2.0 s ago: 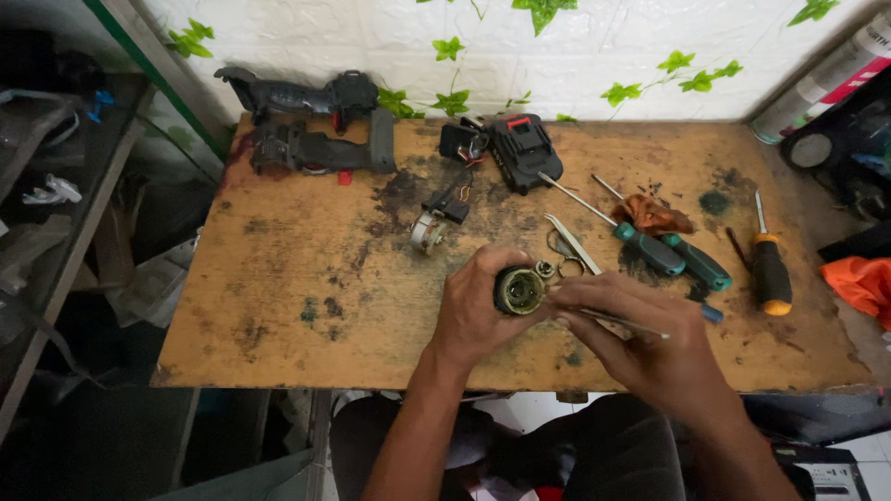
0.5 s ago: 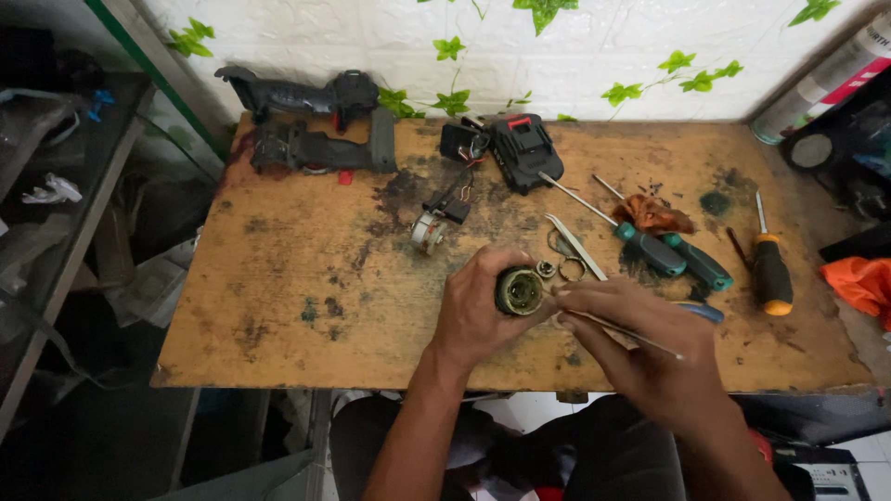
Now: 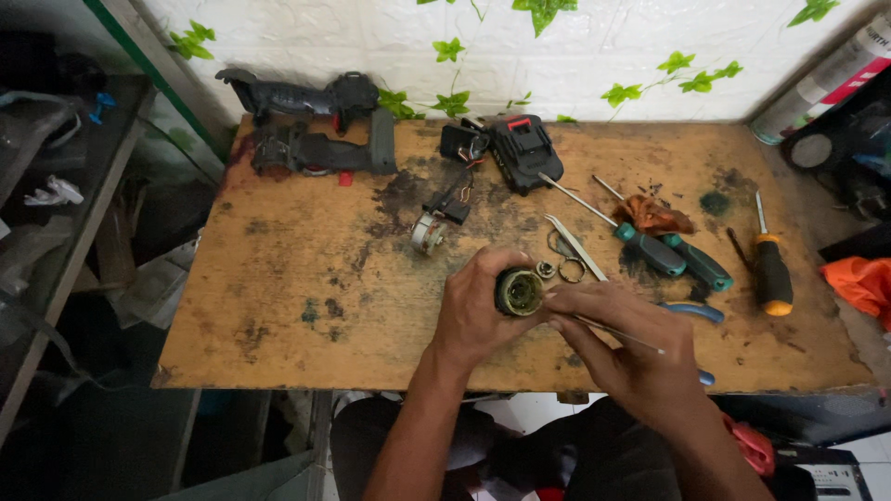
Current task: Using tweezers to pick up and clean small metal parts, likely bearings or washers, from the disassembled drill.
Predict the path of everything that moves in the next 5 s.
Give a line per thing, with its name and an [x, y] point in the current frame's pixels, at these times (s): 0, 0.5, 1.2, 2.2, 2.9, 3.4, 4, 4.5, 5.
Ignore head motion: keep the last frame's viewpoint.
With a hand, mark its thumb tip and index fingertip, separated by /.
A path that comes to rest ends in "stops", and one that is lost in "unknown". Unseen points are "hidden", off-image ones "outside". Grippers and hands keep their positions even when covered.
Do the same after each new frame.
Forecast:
straight metal tweezers: [601, 327] [598, 326] [599, 338] [605, 335] [594, 348] [599, 324] [598, 334] [598, 321] [590, 301]
right hand: [551, 323]/[550, 304] [552, 321]/[549, 302] [559, 332]/[550, 309] [562, 324]/[552, 311] [554, 331]/[542, 313] [554, 320]/[551, 296] [555, 321]/[550, 310] [563, 318]/[555, 300] [548, 308]/[544, 287]

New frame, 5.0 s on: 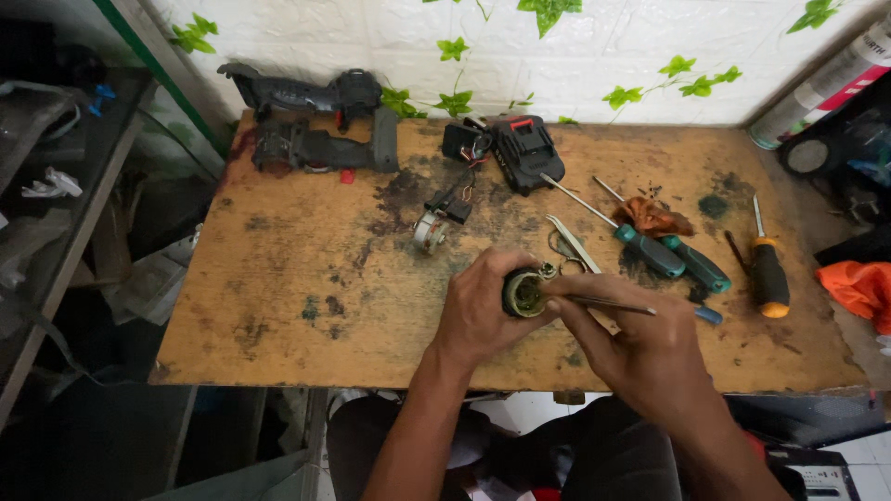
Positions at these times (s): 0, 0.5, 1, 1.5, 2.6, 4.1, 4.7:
black cylindrical drill gearbox housing: [523, 294] [522, 293] [523, 292] [523, 292] [543, 296] [516, 251] [509, 248]
straight metal tweezers: [594, 302] [611, 307] [616, 319] [612, 319] [574, 282] [574, 277] [570, 326]
round metal gear carrier: hidden hidden hidden hidden [534, 290] [522, 312] [522, 312]
left hand: [559, 306]/[531, 260] [566, 313]/[528, 259] [564, 315]/[527, 259] [556, 308]/[529, 260] [592, 272]/[560, 265] [527, 261]/[520, 217] [508, 253]/[505, 218]
right hand: [552, 308]/[549, 287] [571, 307]/[565, 291] [575, 312]/[571, 299] [576, 311]/[572, 304] [534, 305]/[544, 262] [601, 282]/[603, 259] [538, 305]/[565, 304]

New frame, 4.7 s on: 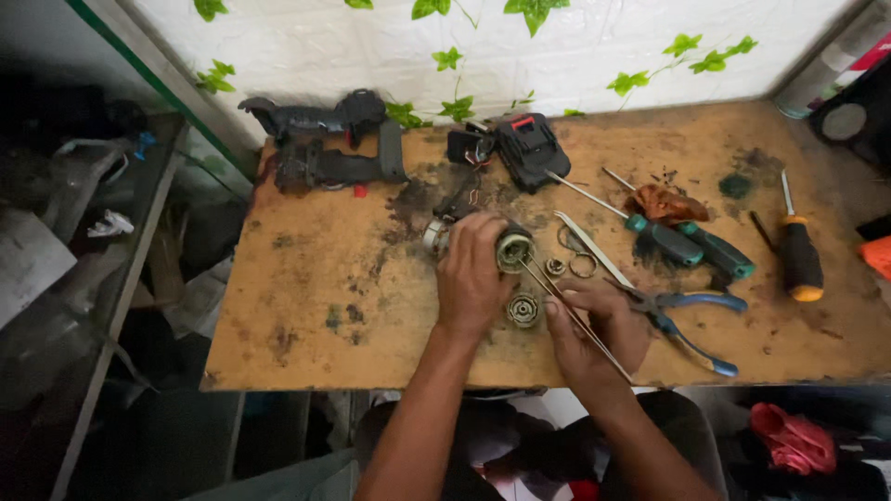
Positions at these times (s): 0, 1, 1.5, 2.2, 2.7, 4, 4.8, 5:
straight metal tweezers: [576, 321] [577, 301] [570, 304] [568, 304] [563, 309] [569, 305] [579, 300] [577, 303]
left hand: [514, 253]/[504, 220] [505, 224]/[493, 216] [510, 222]/[491, 216] [513, 231]/[492, 219] [516, 234]/[489, 221] [514, 235]/[492, 224] [509, 231]/[504, 225] [507, 231]/[497, 224]
right hand: [543, 302]/[569, 300] [543, 273]/[550, 273] [537, 277]/[547, 276] [535, 281]/[543, 274] [532, 286]/[542, 280] [539, 282]/[546, 282] [556, 273]/[560, 271] [551, 278]/[558, 276]

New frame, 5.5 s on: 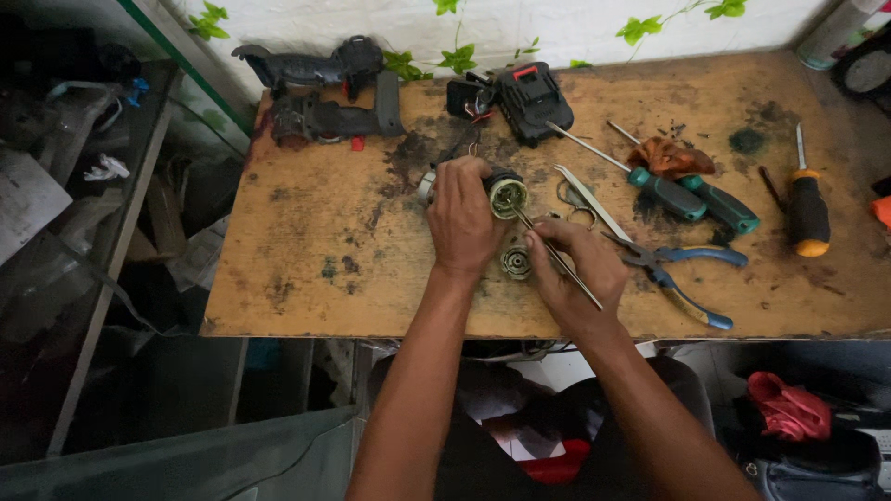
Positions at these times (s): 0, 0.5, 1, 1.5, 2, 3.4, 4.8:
straight metal tweezers: [558, 259] [560, 261] [568, 257] [568, 258] [566, 261] [565, 215] [563, 210]
left hand: [509, 187]/[487, 173] [510, 183]/[489, 173] [502, 177]/[497, 175] [503, 182]/[499, 176] [511, 184]/[495, 175] [489, 170]/[489, 177] [488, 166]/[488, 175]
right hand: [530, 232]/[537, 231] [531, 233]/[538, 233] [539, 230]/[542, 233] [539, 229]/[541, 231] [540, 233]/[542, 234] [510, 208]/[524, 198] [508, 221]/[520, 200]

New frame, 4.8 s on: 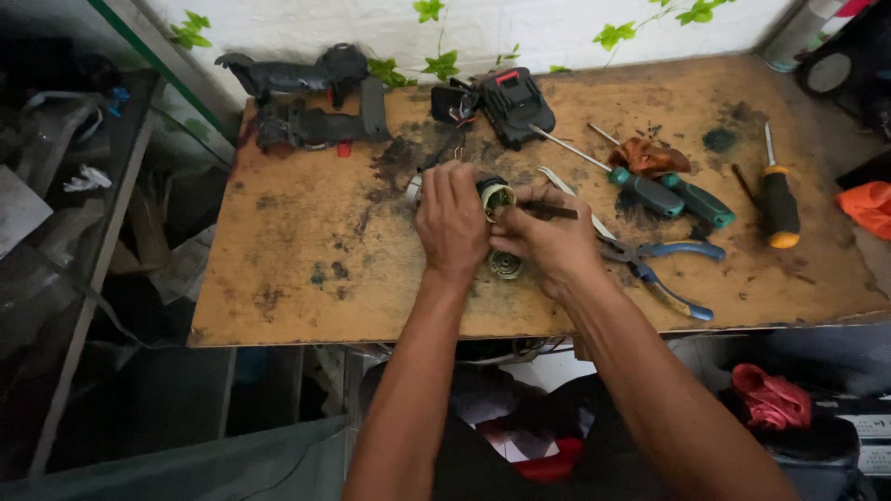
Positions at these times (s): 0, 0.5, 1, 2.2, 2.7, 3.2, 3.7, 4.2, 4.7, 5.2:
straight metal tweezers: [548, 210] [547, 210] [547, 212] [557, 259] [555, 254] [537, 260] [548, 261] [546, 256] [546, 258] [571, 253]
left hand: [475, 169]/[475, 178] [480, 176]/[475, 183] [491, 184]/[477, 178] [504, 195]/[476, 184] [510, 205]/[477, 182] [505, 204]/[479, 184] [504, 204]/[477, 182] [507, 204]/[478, 181] [503, 203]/[478, 180] [514, 200]/[471, 185]
right hand: [496, 222]/[507, 201] [494, 220]/[508, 203] [500, 213]/[507, 201] [529, 232]/[528, 229] [525, 227]/[520, 222] [511, 226]/[509, 218] [519, 234]/[521, 222] [520, 231]/[518, 223] [517, 229]/[514, 223] [546, 232]/[553, 228]

